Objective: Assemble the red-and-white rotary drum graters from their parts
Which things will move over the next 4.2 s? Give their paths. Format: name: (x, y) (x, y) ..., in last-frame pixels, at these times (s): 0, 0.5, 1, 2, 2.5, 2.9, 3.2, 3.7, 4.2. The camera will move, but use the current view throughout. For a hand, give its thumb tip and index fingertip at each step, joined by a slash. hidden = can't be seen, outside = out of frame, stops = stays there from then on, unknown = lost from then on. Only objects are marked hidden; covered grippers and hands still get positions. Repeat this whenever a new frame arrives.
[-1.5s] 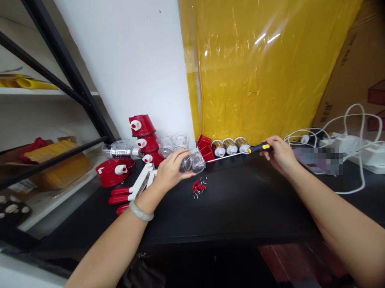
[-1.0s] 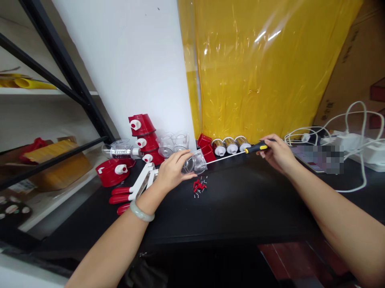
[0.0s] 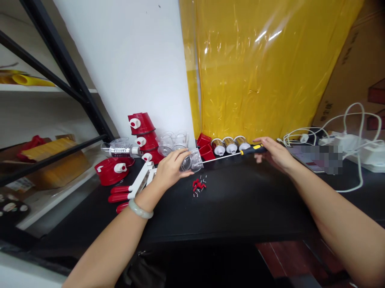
clear plastic grater housing: (191, 161) (190, 161) (189, 161) (184, 149) (183, 149) (183, 150) (184, 152) (185, 157) (195, 144)
black and yellow screwdriver: (241, 153) (241, 153) (239, 152) (237, 156) (237, 157) (233, 164) (231, 165) (231, 170) (231, 175)
left hand: (193, 171)/(190, 153) (193, 171)/(190, 153) (191, 170)/(189, 152) (187, 160)/(173, 142) (187, 159)/(168, 152) (188, 160)/(169, 152) (189, 161)/(170, 151) (197, 169)/(178, 152) (198, 170)/(179, 147)

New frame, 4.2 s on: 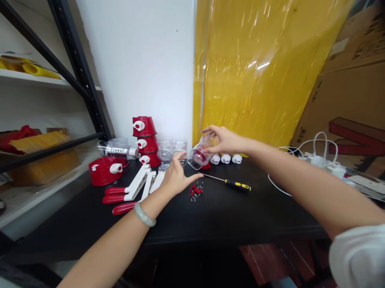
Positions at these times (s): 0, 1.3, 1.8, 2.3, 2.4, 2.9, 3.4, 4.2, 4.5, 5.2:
clear plastic grater housing: (203, 151) (249, 149) stops
white crank handle with red grip: (146, 189) (146, 189) (146, 189) (147, 194) (148, 194) (148, 188) (190, 153) (191, 157) (194, 158) (198, 158)
small red latch lever: hidden hidden hidden hidden hidden hidden hidden hidden (196, 186) (205, 171)
left hand: (200, 175)/(185, 153) (159, 167)/(152, 165) (158, 180)/(150, 177) (153, 178)/(151, 168) (153, 178)/(152, 169) (151, 173)/(150, 169) (184, 151)/(182, 146) (191, 162)/(183, 155) (193, 163)/(186, 154) (191, 160)/(184, 151)
right hand: (205, 153)/(202, 135) (248, 144)/(242, 138) (211, 176)/(204, 172) (212, 179)/(208, 177) (212, 179)/(208, 177) (211, 181)/(207, 179) (203, 195)/(199, 190) (199, 193)/(194, 194) (201, 188)/(197, 190) (209, 179)/(205, 176)

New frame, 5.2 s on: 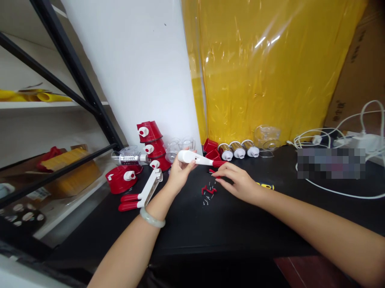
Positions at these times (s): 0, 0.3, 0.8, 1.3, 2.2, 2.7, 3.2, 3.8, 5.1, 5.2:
white crank handle with red grip: (199, 159) (190, 173) (207, 192) (211, 198) (209, 199) (209, 199) (209, 198) (209, 197) (212, 185) (211, 184)
small red latch lever: (213, 171) (218, 173) (214, 182) (217, 181) (218, 185) (218, 185) (218, 186) (217, 188) (220, 174) (219, 173)
left hand: (196, 160)/(189, 151) (188, 152)/(192, 156) (212, 166)/(210, 168) (219, 173)/(214, 170) (219, 174)/(214, 170) (219, 176)/(216, 171) (220, 177)/(216, 172) (216, 174)/(217, 171) (221, 182)/(219, 183) (220, 182)/(219, 182)
right hand: (219, 180)/(213, 177) (226, 175)/(221, 172) (219, 185)/(221, 187) (220, 184)/(223, 188) (220, 191)/(220, 189) (219, 192)/(220, 188) (218, 193)/(223, 189) (216, 192)/(222, 178) (223, 176)/(229, 172) (223, 176)/(228, 172)

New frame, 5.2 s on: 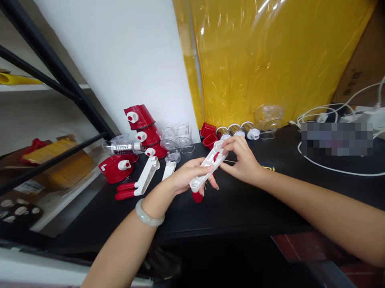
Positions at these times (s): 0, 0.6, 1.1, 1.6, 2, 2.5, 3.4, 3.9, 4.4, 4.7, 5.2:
white crank handle with red grip: (206, 170) (194, 148) (196, 149) (190, 143) (199, 147) (209, 155) (211, 157) (213, 157) (213, 160) stops
small red latch lever: (215, 158) (194, 139) (196, 142) (191, 140) (201, 145) (212, 152) (215, 155) (217, 155) stops
small metal spring: hidden hidden hidden (214, 167) (213, 158) (214, 158) hidden hidden hidden hidden hidden
left hand: (216, 167)/(216, 167) (203, 151)/(193, 149) (204, 153)/(195, 151) (197, 150)/(190, 148) (205, 157)/(198, 154) (211, 165)/(207, 163) (215, 169)/(211, 165) (218, 171)/(212, 167) stops
right hand: (220, 161)/(225, 156) (213, 180)/(210, 179) (216, 182)/(216, 182) (217, 167)/(220, 170) (218, 158)/(219, 159) (217, 160)/(219, 162) (214, 163)/(221, 160) (214, 164)/(223, 136) (216, 162)/(218, 140) stops

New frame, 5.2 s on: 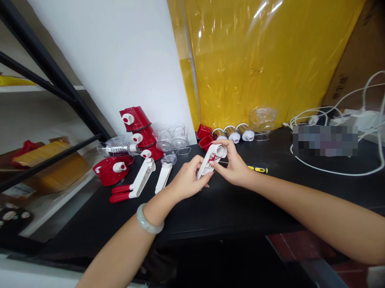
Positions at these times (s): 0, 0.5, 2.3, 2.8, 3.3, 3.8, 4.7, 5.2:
white crank handle with red grip: (208, 162) (207, 162) hidden (161, 144) (154, 141) (174, 151) (181, 154) (185, 156)
small red latch lever: (212, 158) (212, 158) hidden (160, 137) (154, 136) (173, 142) hidden hidden
white crank cover plate: (163, 178) (163, 178) hidden (151, 191) (148, 181) (187, 142) (193, 158) (187, 161)
right hand: (212, 163)/(214, 144) (213, 162)/(214, 143) (207, 173)/(206, 173) (154, 201)/(159, 188) (168, 177)/(167, 175) (208, 160)/(195, 147) (198, 180)/(187, 172) (198, 177)/(186, 170)

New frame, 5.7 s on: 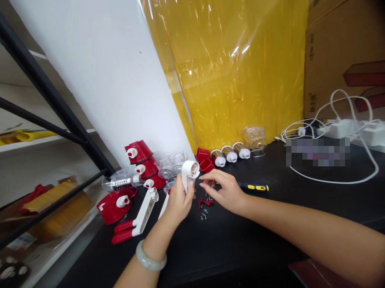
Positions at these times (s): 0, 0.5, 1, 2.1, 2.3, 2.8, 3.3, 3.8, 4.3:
white crank handle with red grip: (188, 180) (193, 182) (195, 185) (196, 184) (195, 185) (194, 184) (193, 185) (198, 186) (200, 186)
white crank cover plate: (191, 189) (199, 197) (202, 195) (201, 191) (200, 191) (199, 191) (197, 191) (200, 193) (201, 193)
left hand: (192, 182)/(190, 181) (199, 186)/(197, 181) (206, 194)/(200, 180) (205, 194)/(200, 181) (204, 193)/(200, 181) (201, 193)/(197, 181) (201, 191)/(197, 179) (204, 194)/(202, 181) (206, 195)/(203, 184)
right hand: (203, 186)/(200, 182) (204, 184)/(203, 185) (207, 182)/(205, 181) (205, 184)/(210, 175) (206, 184)/(211, 175) (205, 190)/(211, 180) (206, 187)/(213, 178) (204, 191)/(203, 163) (204, 188)/(202, 167)

